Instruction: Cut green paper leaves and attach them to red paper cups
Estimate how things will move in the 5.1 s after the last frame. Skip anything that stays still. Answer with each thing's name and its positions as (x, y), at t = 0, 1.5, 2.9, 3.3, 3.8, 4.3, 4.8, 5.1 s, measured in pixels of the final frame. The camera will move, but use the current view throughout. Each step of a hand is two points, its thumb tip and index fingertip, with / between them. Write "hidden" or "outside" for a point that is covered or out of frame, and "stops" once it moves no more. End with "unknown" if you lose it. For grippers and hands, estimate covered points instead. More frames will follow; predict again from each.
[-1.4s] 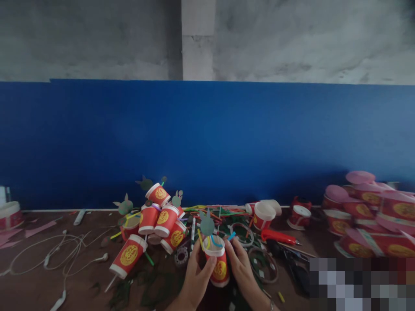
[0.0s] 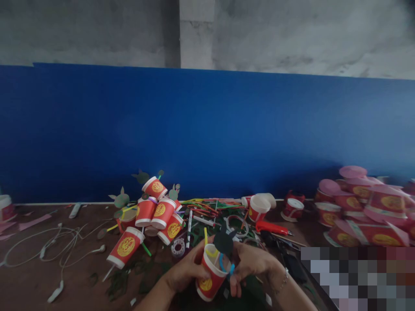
red paper cup with green bunny and straws: (211, 274) (212, 268) (200, 227) (197, 231) stops
white tape roll: (237, 226) (237, 226) (237, 226) (237, 226) (237, 226) (237, 226) (234, 222) (228, 222)
small green paper piece: hidden hidden hidden hidden hidden (206, 255) (194, 262) hidden
left hand: (210, 282)/(220, 240) (214, 272)/(214, 232) (193, 246)/(192, 231) (201, 262)/(212, 265) (199, 263)/(207, 254) (203, 263)/(207, 250) (195, 247)/(198, 256) (195, 234)/(199, 227)
right hand: (229, 286)/(229, 285) (213, 243)/(213, 244) (211, 236)/(211, 222) (216, 251)/(212, 253) (216, 257)/(213, 257) (213, 238)/(211, 249) (236, 228)/(234, 230) unknown

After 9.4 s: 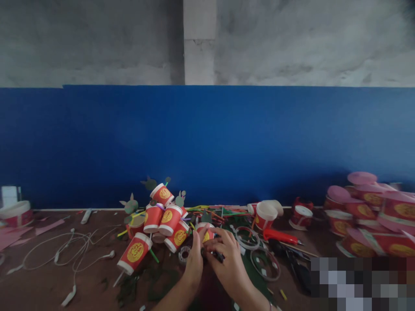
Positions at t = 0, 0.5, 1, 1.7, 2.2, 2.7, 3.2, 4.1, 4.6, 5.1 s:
black scissors: (218, 255) (219, 253) (230, 275) stops
small green paper piece: (204, 251) (206, 251) (212, 242) (211, 237) (213, 242) stops
left hand: (196, 227)/(209, 225) (199, 228)/(210, 224) (214, 238)/(212, 249) (211, 239)/(210, 245) (211, 243)/(212, 249) (212, 242)/(213, 249) (212, 248)/(217, 252) (216, 244)/(214, 251) (214, 245)/(213, 249) (211, 241)/(212, 247)
right hand: (210, 251)/(205, 255) (212, 253)/(209, 254) (217, 241)/(217, 248) (220, 238)/(216, 241) (217, 241)/(213, 249) (218, 241)/(214, 247) (218, 244)/(215, 250) (217, 243)/(217, 245) (220, 243)/(214, 243) (220, 241)/(216, 245)

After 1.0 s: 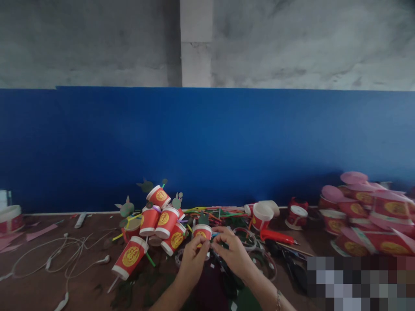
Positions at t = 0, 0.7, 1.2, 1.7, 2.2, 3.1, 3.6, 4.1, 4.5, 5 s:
left hand: (211, 240)/(209, 251) (208, 241)/(207, 247) (208, 245)/(209, 252) (209, 244)/(210, 251) (209, 250)/(214, 254) (213, 246)/(211, 253) (211, 247)/(210, 251) (208, 243)/(210, 249) stops

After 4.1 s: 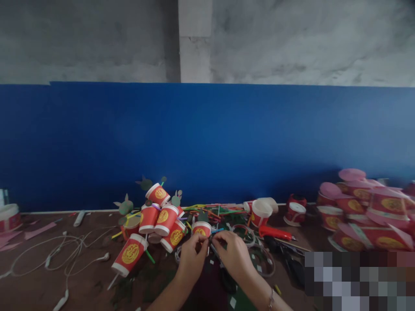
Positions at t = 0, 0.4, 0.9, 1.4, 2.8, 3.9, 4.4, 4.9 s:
small green paper piece: (209, 239) (210, 240) (207, 240) (203, 239) (213, 241) (227, 222) (228, 223) (227, 219)
left hand: (208, 240)/(209, 245) (208, 243)/(211, 247) (207, 242)/(210, 246) (203, 242)/(205, 243) (203, 249)/(211, 248) (206, 242)/(202, 230) (205, 248)/(199, 227) (206, 247)/(199, 227)
right hand: (217, 239)/(213, 244) (215, 241)/(210, 246) (217, 238)/(214, 244) (234, 239)/(230, 239) (215, 238)/(217, 247) (229, 222)/(229, 227) (229, 224)/(231, 227) (228, 222)/(229, 218)

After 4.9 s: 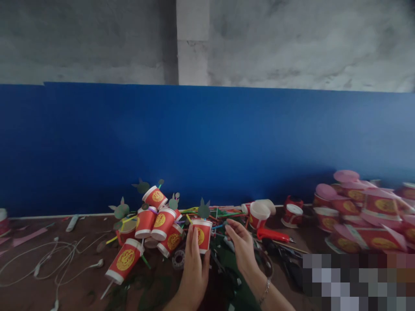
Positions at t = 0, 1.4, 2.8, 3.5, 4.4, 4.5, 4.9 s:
red paper cup with green bunny and straws: (200, 235) (205, 238) (209, 243) stops
left hand: (203, 251)/(196, 230) (207, 254)/(201, 232) (211, 257)/(197, 233) stops
right hand: (226, 225)/(227, 221) (227, 223)/(226, 216) (227, 222)/(227, 224) (223, 223)/(224, 230) (224, 222)/(220, 222) stops

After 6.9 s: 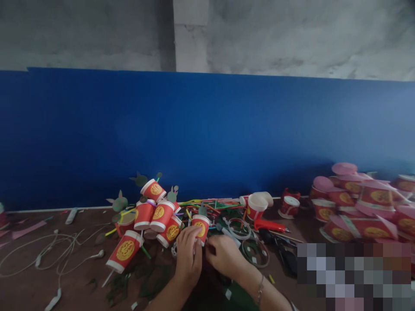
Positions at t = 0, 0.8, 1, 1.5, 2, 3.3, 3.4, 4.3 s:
white tape roll: (239, 228) (232, 224) (217, 224) (217, 227) (217, 232) (241, 229) stops
black scissors: (222, 267) (222, 267) (222, 267) (222, 267) (222, 267) (222, 267) (222, 267) (214, 240)
small green paper piece: (205, 246) (207, 243) (201, 241) (201, 246) (205, 239) (204, 236) (204, 236) (200, 240)
left hand: (197, 240)/(202, 230) (204, 240)/(207, 240) (204, 237)/(202, 246) (208, 243)/(208, 229) (206, 239)/(206, 241) (197, 231)/(204, 236) (197, 232)/(205, 237) (197, 234)/(198, 221)
right hand: (210, 249)/(208, 253) (237, 233)/(235, 236) (219, 231)/(217, 235) (214, 237)/(210, 236) (213, 238)/(215, 250) (212, 231)/(212, 233) (213, 232)/(212, 233) (209, 238)/(207, 238)

